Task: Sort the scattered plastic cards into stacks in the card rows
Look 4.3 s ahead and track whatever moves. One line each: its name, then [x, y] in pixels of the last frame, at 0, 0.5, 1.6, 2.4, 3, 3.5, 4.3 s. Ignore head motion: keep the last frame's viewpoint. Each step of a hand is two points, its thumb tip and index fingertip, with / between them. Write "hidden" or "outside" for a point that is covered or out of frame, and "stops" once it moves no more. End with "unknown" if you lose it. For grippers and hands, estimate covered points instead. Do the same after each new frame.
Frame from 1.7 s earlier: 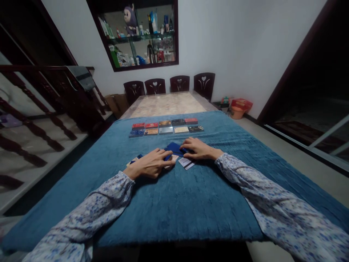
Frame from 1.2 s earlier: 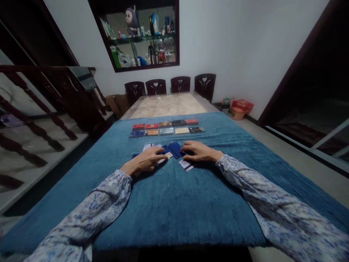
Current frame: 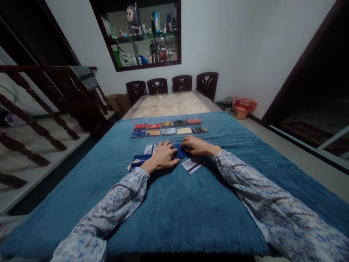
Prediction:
dark blue card with white text: [179, 151] [178, 151] [175, 150] [175, 146] [175, 145] stops
left hand: [179, 160]/[177, 155] [180, 159]/[175, 155] [169, 155]/[172, 154] [169, 148]/[172, 151] [166, 146]/[173, 142] [166, 148]/[172, 142] [166, 148]/[170, 139]
right hand: [186, 151]/[180, 150] [183, 160]/[178, 152] [180, 160]/[178, 152] [183, 148]/[180, 149] [182, 143]/[178, 141] [183, 144]/[179, 139] [185, 147]/[178, 138]

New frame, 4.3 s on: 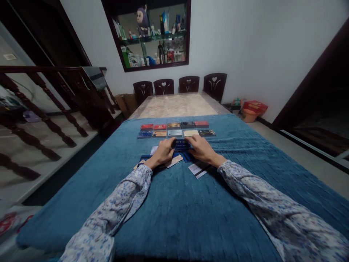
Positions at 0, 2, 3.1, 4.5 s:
dark blue card with white text: [182, 145] [150, 139] [145, 135] [144, 135]
left hand: [172, 150]/[177, 140] [144, 144]/[147, 136] [140, 140]/[143, 135] [139, 141]/[143, 134]

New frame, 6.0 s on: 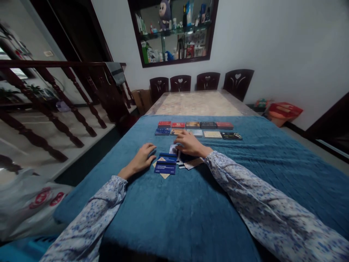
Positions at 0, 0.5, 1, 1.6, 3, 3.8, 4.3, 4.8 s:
dark blue card with white text: [165, 167] [165, 167] [164, 168] [165, 167] [166, 154] [165, 156] [164, 155] [163, 152]
left hand: [155, 155]/[158, 149] [155, 161]/[159, 155] [157, 173]/[160, 163] [158, 170]/[160, 167] [158, 159]/[160, 157] [158, 158]/[159, 158] [155, 158]/[157, 152] [155, 157]/[157, 147]
right hand: [176, 148]/[173, 145] [174, 157]/[171, 154] [171, 175]/[168, 162] [171, 171]/[171, 167] [171, 153]/[170, 153] [171, 155]/[168, 152] [175, 158]/[167, 150] [173, 160]/[168, 147]

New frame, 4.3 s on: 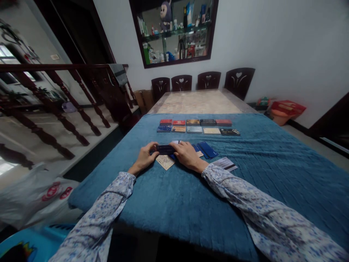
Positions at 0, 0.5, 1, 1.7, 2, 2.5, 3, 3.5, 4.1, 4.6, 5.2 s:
dark blue card with white text: [165, 149] [165, 147] [167, 146] [166, 143] [164, 140] [162, 134] [162, 130] [163, 128] stops
left hand: [158, 152]/[159, 147] [157, 151]/[159, 143] [159, 153]/[161, 140] [158, 149]/[162, 139] [157, 145]/[161, 136] [156, 139]/[159, 132] [156, 135]/[159, 129] [157, 133]/[161, 127] [158, 133]/[161, 131] [158, 132]/[162, 130] [157, 134]/[161, 128]
right hand: [176, 152]/[169, 145] [174, 154]/[169, 142] [176, 151]/[172, 140] [172, 150]/[172, 141] [170, 146]/[170, 137] [168, 139]/[168, 132] [167, 134]/[168, 128] stops

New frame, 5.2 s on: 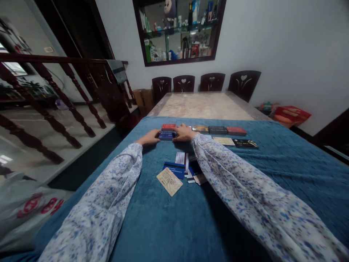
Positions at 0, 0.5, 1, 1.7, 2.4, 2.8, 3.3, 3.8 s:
beige gold card: [170, 181] [170, 181] [170, 181] [169, 181] [169, 180] [170, 174] [173, 167] [174, 165]
left hand: [158, 141]/[163, 134] [155, 145]/[155, 140] [157, 154]/[158, 151] [162, 176]/[169, 166] [162, 182]/[168, 167] [164, 175]/[168, 169] [166, 166]/[168, 167] [166, 163]/[170, 162]
right hand: [172, 141]/[173, 132] [177, 141]/[174, 138] [176, 152]/[175, 152] [173, 183]/[176, 173] [171, 193]/[176, 176] [178, 181]/[180, 178] [182, 167]/[178, 167] [181, 162]/[177, 161]

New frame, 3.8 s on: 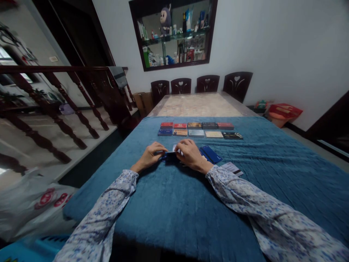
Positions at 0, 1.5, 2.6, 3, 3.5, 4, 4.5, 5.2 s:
beige gold card: [171, 153] [170, 151] [170, 148] [171, 148] [173, 148] [184, 147] [197, 142] [209, 135]
left hand: [165, 152]/[168, 152] [162, 153]/[163, 149] [163, 155]/[165, 143] [164, 155]/[165, 143] [167, 155]/[169, 145] [177, 153]/[179, 145] [190, 148]/[192, 141] [202, 141]/[202, 136]
right hand: [177, 151]/[174, 151] [179, 151]/[175, 147] [180, 152]/[176, 142] [181, 153]/[177, 145] [183, 153]/[181, 148] [193, 153]/[191, 145] [207, 149]/[205, 141] [219, 141]/[216, 137]

